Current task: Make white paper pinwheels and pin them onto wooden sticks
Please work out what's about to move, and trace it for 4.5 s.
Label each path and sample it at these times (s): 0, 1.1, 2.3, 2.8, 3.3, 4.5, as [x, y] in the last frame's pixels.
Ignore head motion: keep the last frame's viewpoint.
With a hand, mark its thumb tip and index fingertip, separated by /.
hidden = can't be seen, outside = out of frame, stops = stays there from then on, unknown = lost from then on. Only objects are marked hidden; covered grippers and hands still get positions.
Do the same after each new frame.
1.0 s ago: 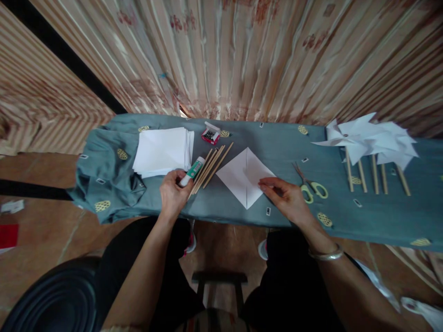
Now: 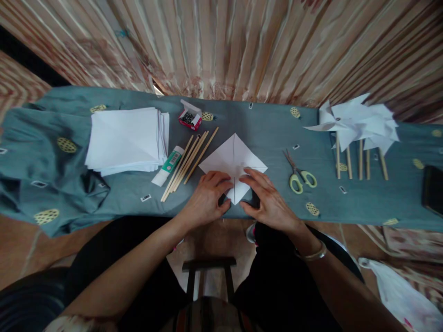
left hand: [228, 200]/[233, 189] [227, 193]/[240, 182] [228, 193]/[239, 185] stops
right hand: [243, 201]/[238, 181] [245, 183]/[240, 180] [242, 178]/[241, 179] [241, 178]/[241, 180] [243, 178]/[237, 170] [252, 161]/[248, 146]

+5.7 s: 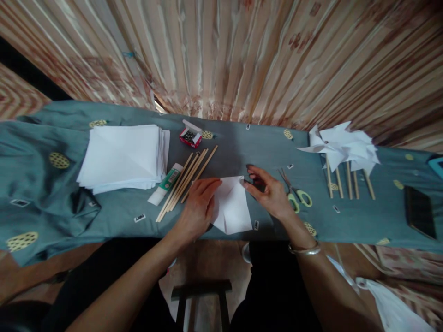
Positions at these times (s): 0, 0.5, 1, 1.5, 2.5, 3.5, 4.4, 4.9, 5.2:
white pinwheel paper: [226, 203] [222, 215] [221, 215] [242, 191] [239, 197] [239, 195] [238, 191] stops
left hand: [211, 195]/[222, 183] [212, 190]/[225, 177] [215, 187]/[227, 175] [230, 199]/[238, 183] [220, 197]/[227, 189] [228, 222]/[232, 212] [234, 228]/[239, 220] stops
right hand: [243, 182]/[246, 166] [240, 191]/[240, 183] [233, 203]/[233, 190] [265, 193]/[266, 193] [226, 237]/[232, 214] [240, 224]/[234, 210] [243, 211]/[238, 209] stops

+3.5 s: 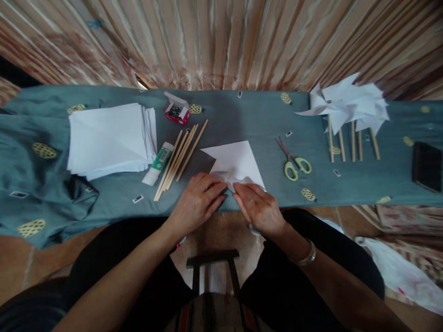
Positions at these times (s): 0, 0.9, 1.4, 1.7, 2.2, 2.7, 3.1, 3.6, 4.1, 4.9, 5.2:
left hand: [223, 196]/[226, 187] [230, 201]/[235, 193] [230, 201]/[234, 194] [232, 201]/[235, 194] [232, 200]/[234, 194] [232, 200]/[234, 194] [232, 200]/[234, 194] [232, 200]/[233, 195] [233, 200]/[234, 195] [216, 188]/[219, 180] [205, 181]/[205, 156]
right hand: [236, 197]/[228, 185] [238, 185]/[232, 184] [236, 184]/[230, 184] [236, 184]/[230, 184] [235, 184]/[229, 184] [236, 183]/[226, 177] [236, 181]/[226, 174] [234, 179]/[226, 176] [251, 153]/[249, 141] [238, 159]/[242, 149] [254, 152]/[259, 153]

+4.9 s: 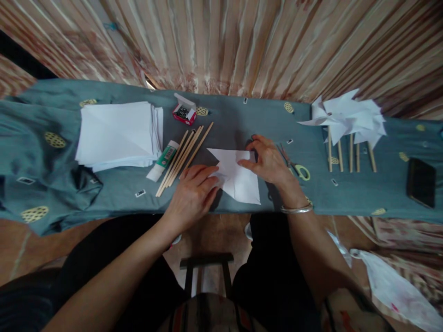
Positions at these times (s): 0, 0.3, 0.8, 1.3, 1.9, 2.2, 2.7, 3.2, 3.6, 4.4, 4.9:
white pinwheel paper: [234, 173] [237, 172] [246, 178] [243, 177] [241, 176] [241, 175] [239, 174] stops
left hand: [217, 187]/[221, 180] [207, 180]/[209, 156] [237, 208]/[239, 193] [236, 208]/[241, 195] [227, 201]/[236, 191] [229, 202]/[240, 189] [234, 205]/[242, 194] stops
right hand: [240, 162]/[245, 152] [256, 155]/[260, 157] [264, 182]/[268, 178] [265, 193]/[264, 178] [243, 203]/[237, 202] [244, 194]/[243, 191] [245, 193]/[244, 196] [245, 193]/[244, 195] [245, 193]/[242, 195] [247, 191]/[234, 179] [245, 189]/[233, 175]

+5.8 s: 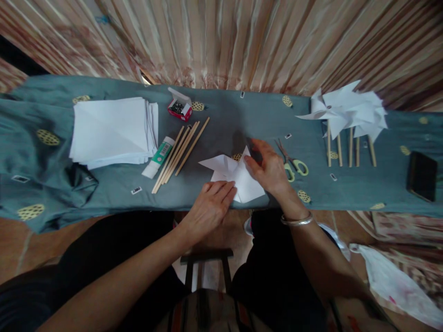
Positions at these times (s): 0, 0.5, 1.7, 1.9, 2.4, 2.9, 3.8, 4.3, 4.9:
white pinwheel paper: [235, 175] [231, 177] [248, 162] [247, 161] [247, 161] [248, 166] [244, 165] stops
left hand: [228, 200]/[236, 190] [216, 190]/[226, 176] [227, 191]/[237, 177] [232, 190]/[241, 180] [237, 183]/[243, 180] [234, 189]/[243, 185] [242, 200]/[250, 190] stops
right hand: [246, 157]/[248, 140] [242, 162]/[240, 147] [268, 172]/[269, 163] [279, 166]/[278, 157] [265, 180]/[257, 166] [254, 188]/[248, 186] [254, 177]/[247, 176] stops

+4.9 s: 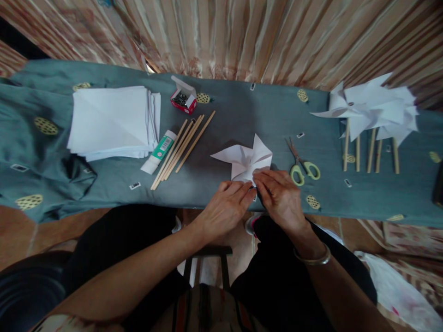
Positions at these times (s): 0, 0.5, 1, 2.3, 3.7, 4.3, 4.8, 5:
white pinwheel paper: [249, 164] [249, 165] [249, 164] [249, 165] [244, 165] [247, 165] [244, 166] [239, 164]
left hand: [249, 203]/[255, 193] [249, 202]/[254, 192] [250, 202]/[254, 192] [250, 201]/[254, 191] [218, 181]/[215, 168] [247, 170]/[245, 170] [254, 175]/[252, 171] [250, 175]/[244, 166]
right hand: [257, 182]/[250, 176] [258, 182]/[247, 172] [258, 179]/[255, 169] [255, 179]/[250, 170] [252, 182]/[246, 172] [256, 178]/[248, 170] [249, 187]/[245, 170] [238, 190]/[241, 169]

